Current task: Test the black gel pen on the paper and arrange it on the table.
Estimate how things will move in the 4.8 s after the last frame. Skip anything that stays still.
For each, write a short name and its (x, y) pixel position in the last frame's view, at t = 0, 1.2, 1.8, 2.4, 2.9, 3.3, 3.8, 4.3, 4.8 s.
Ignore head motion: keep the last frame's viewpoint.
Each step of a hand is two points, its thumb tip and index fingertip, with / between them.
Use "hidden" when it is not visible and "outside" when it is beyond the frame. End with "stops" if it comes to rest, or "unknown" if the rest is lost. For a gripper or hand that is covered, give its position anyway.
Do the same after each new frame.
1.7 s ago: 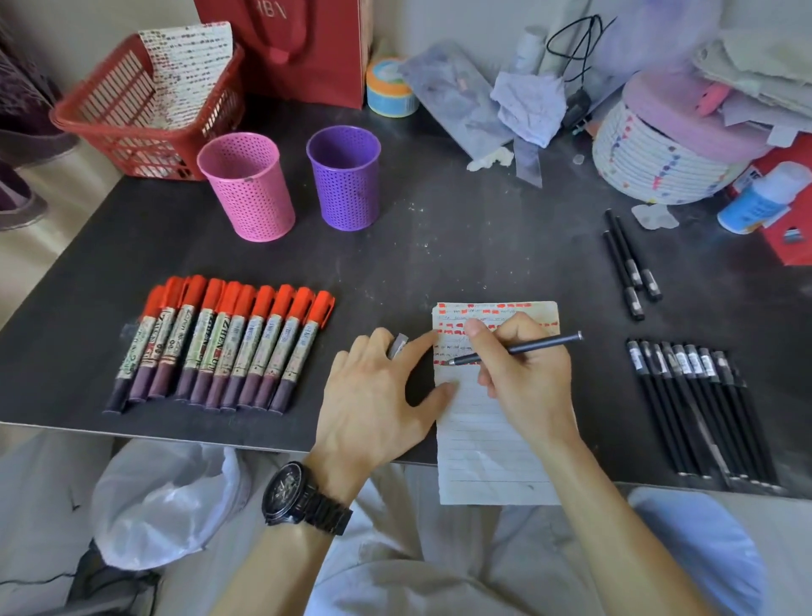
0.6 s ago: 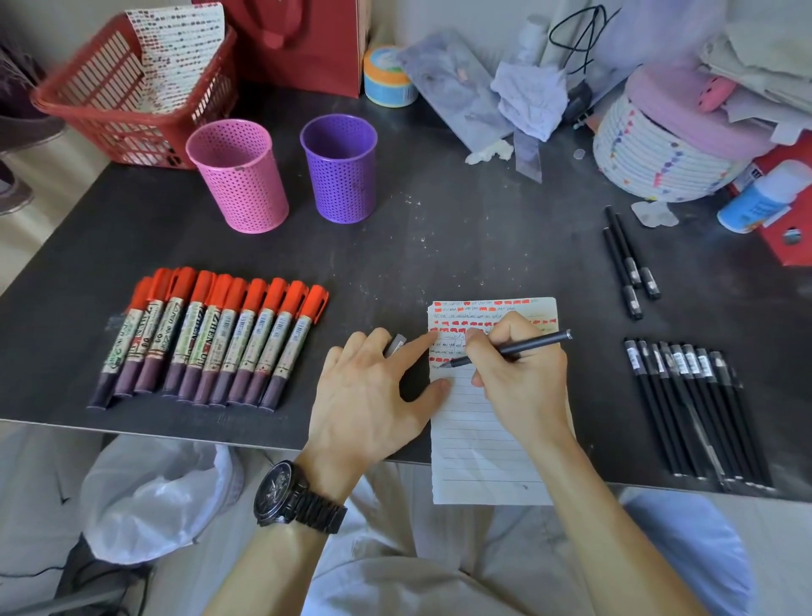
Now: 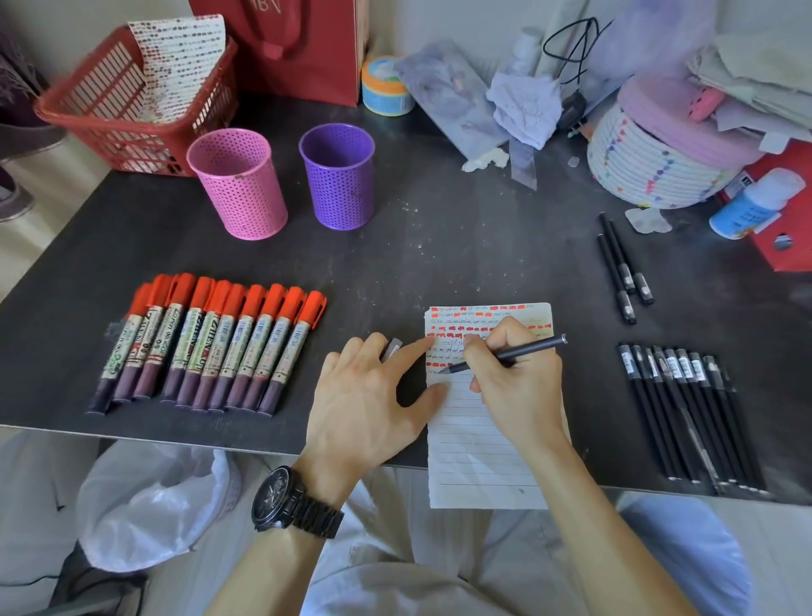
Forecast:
black gel pen: (505, 354) (511, 351) (485, 359) (758, 358) (775, 423) (757, 428) stops
black gel pen: (615, 278) (615, 278) (615, 278) (615, 278) (615, 278) (615, 278) (615, 278) (617, 279) (506, 327)
left hand: (439, 380)/(426, 336) (418, 365)/(418, 355) (424, 375)/(431, 361) (448, 383)/(432, 352) (443, 391)/(431, 352) (440, 389)/(430, 352) (435, 383)/(430, 345) (430, 369)/(422, 341) (457, 393)/(440, 353)
right hand: (470, 339)/(485, 366) (498, 334)/(489, 345) (455, 352)/(459, 362) (772, 359)/(745, 348) (763, 435)/(765, 420) (758, 429)/(747, 421) (641, 301)/(648, 297) (619, 290)/(627, 279) (487, 361)/(473, 350)

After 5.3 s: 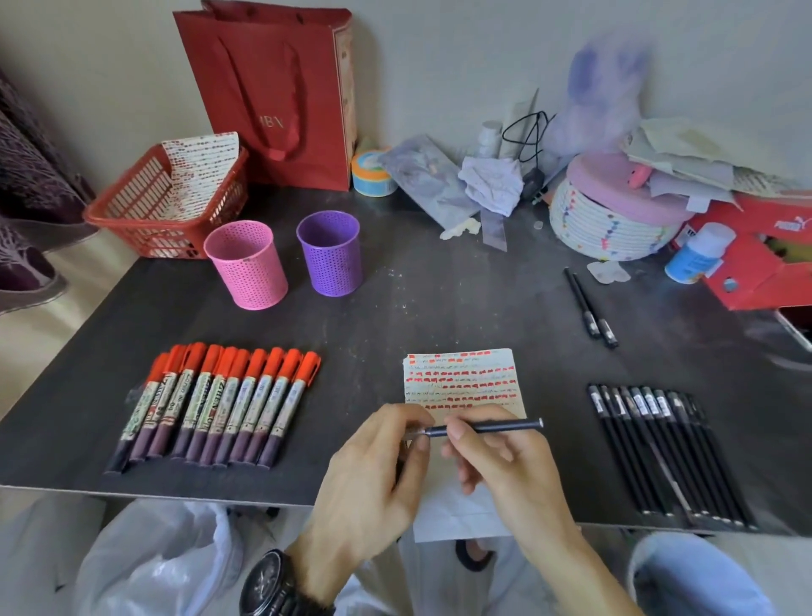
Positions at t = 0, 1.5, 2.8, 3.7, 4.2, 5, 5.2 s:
black gel pen: (480, 428) (474, 381) (471, 388) (489, 374) (477, 377) (444, 392) (473, 371)
left hand: (423, 436)/(433, 427) (426, 434)/(408, 381) (424, 432)/(405, 380) (391, 396)/(401, 382) (401, 405)/(393, 402) (412, 424)/(410, 413) (421, 427)/(407, 389)
right hand: (451, 424)/(439, 425) (437, 362)/(444, 386) (442, 380)/(453, 401) (474, 353)/(462, 370) (471, 356)/(459, 370) (422, 381)/(423, 392) (461, 358)/(456, 371)

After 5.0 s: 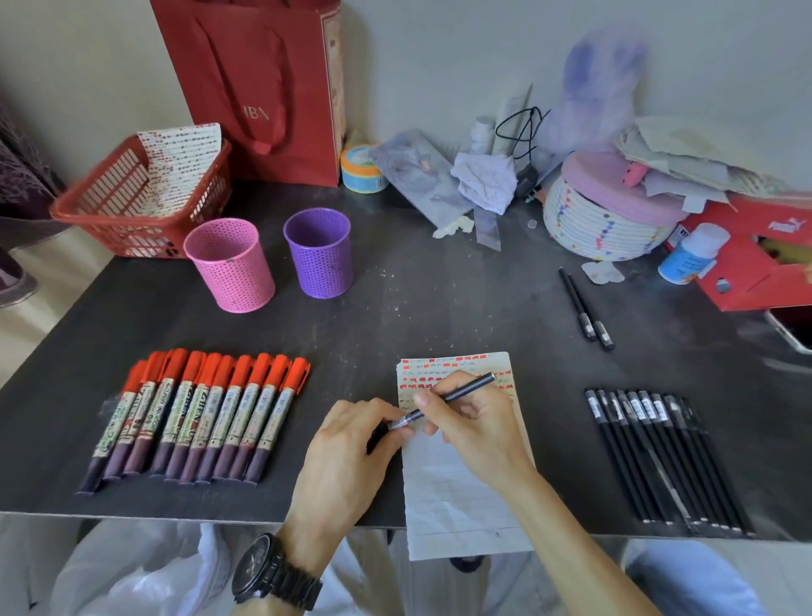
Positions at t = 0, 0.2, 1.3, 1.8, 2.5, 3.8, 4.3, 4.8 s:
black gel pen: (440, 401) (471, 381) (727, 463) hidden hidden (722, 460) stops
black gel pen: (593, 314) (593, 314) (593, 314) (593, 314) (609, 290) (496, 387) (484, 401) (477, 403)
left hand: (407, 434)/(405, 423) (417, 437)/(401, 396) (417, 437)/(406, 408) (413, 435)/(406, 407) (414, 433)/(408, 404) (428, 451)/(389, 431) (427, 448)/(395, 405) (426, 448)/(397, 402)
right hand: (418, 390)/(418, 401) (458, 365)/(453, 379) (732, 459)/(718, 447) (658, 353)/(655, 348) (605, 299)/(609, 303) (476, 388)/(462, 387) (441, 388)/(464, 415) (439, 391)/(454, 411)

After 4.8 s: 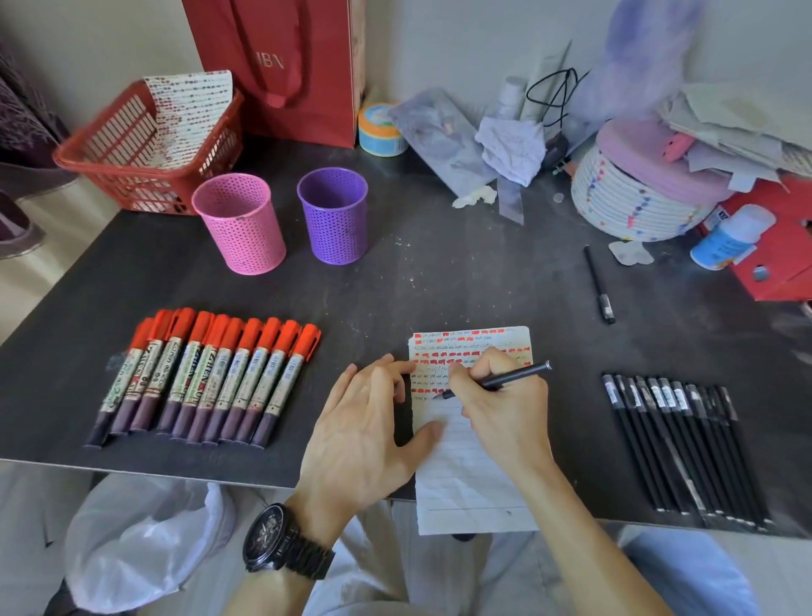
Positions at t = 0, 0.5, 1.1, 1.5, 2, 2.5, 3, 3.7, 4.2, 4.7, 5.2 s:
black gel pen: (494, 381) (495, 379) (511, 373) (504, 373) (515, 342) (506, 372) (497, 375) (500, 365) (467, 373) (776, 446) (764, 447)
left hand: (438, 423)/(409, 375) (437, 424)/(407, 383) (393, 386)/(401, 377) (426, 410)/(416, 391) (429, 411)/(417, 383) (428, 409)/(415, 378) (426, 410)/(410, 378) (404, 397)/(413, 379) (422, 402)/(425, 363) (439, 428)/(422, 376) (437, 426)/(426, 378)
right hand: (454, 367)/(469, 388) (458, 366)/(474, 387) (486, 350)/(479, 363) (459, 347)/(470, 381) (493, 309)/(500, 356) (457, 357)/(472, 390) (455, 363)/(463, 388) (472, 342)/(462, 368) (438, 357)/(433, 370) (733, 433)/(740, 448) (610, 283)/(633, 288)

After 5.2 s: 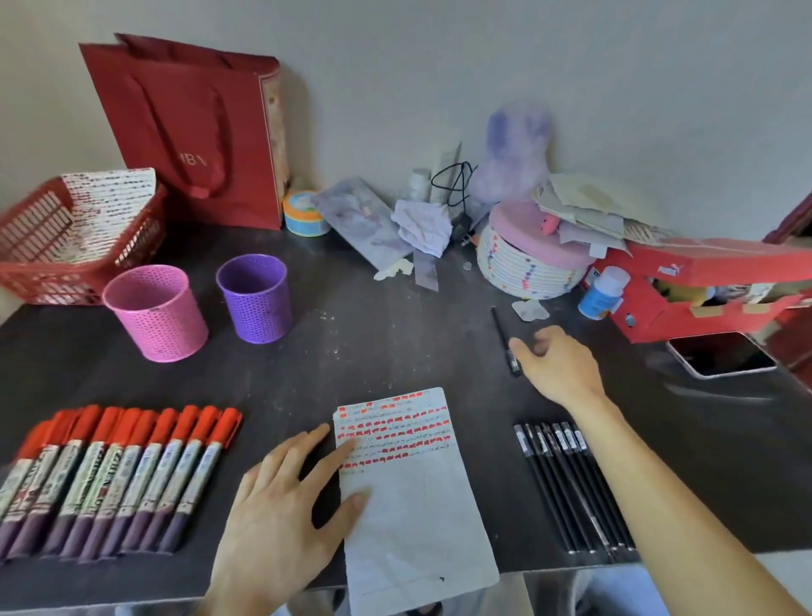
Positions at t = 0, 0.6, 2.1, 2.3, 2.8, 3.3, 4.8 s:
black gel pen: (505, 340) (446, 388) (426, 440) (422, 442) (421, 443) (442, 416) (667, 476)
left hand: (359, 500)/(350, 449) (399, 478)/(393, 431) (370, 504)/(332, 465) (371, 504)/(329, 476) (372, 505)/(323, 484) (321, 473)/(321, 479) (615, 507)/(643, 478)
right hand: (511, 340)/(533, 342) (446, 391)/(434, 384) (383, 433)/(394, 459) (383, 434)/(393, 458) (385, 434)/(394, 453) (424, 401)/(407, 410) (646, 511)/(674, 544)

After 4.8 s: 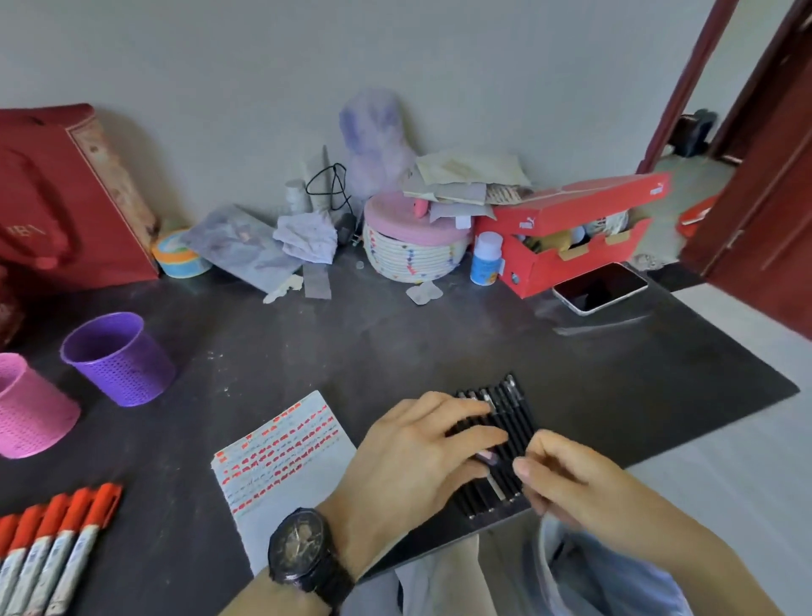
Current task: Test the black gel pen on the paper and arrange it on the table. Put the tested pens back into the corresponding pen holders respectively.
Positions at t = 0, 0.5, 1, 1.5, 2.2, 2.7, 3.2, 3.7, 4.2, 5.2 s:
bunch of black gel pens: (469, 460) (469, 460) (466, 455) (461, 452) (440, 424) (386, 318) (361, 339) (370, 336) (226, 295) (77, 316)
bunch of black gel pens: (510, 438) (521, 436) (523, 439) (518, 443) (515, 413) (494, 336) (435, 324) (441, 332) (394, 321) (115, 288)
left hand: (485, 465)/(502, 431) (430, 473)/(499, 439) (434, 458)/(485, 433) (435, 453)/(487, 423) (418, 408)/(447, 390) (403, 320)/(389, 319) (380, 317)/(368, 332) (393, 311)/(377, 323) (242, 263)/(239, 301) (79, 286)/(93, 292)
right hand: (515, 459)/(537, 484) (534, 403)/(534, 401) (568, 441)/(489, 415) (549, 441)/(488, 417) (536, 419)/(522, 393) (478, 354)/(487, 345) (405, 309)/(414, 317) (418, 307)/(425, 322) (365, 297)/(383, 327) (69, 254)/(78, 277)

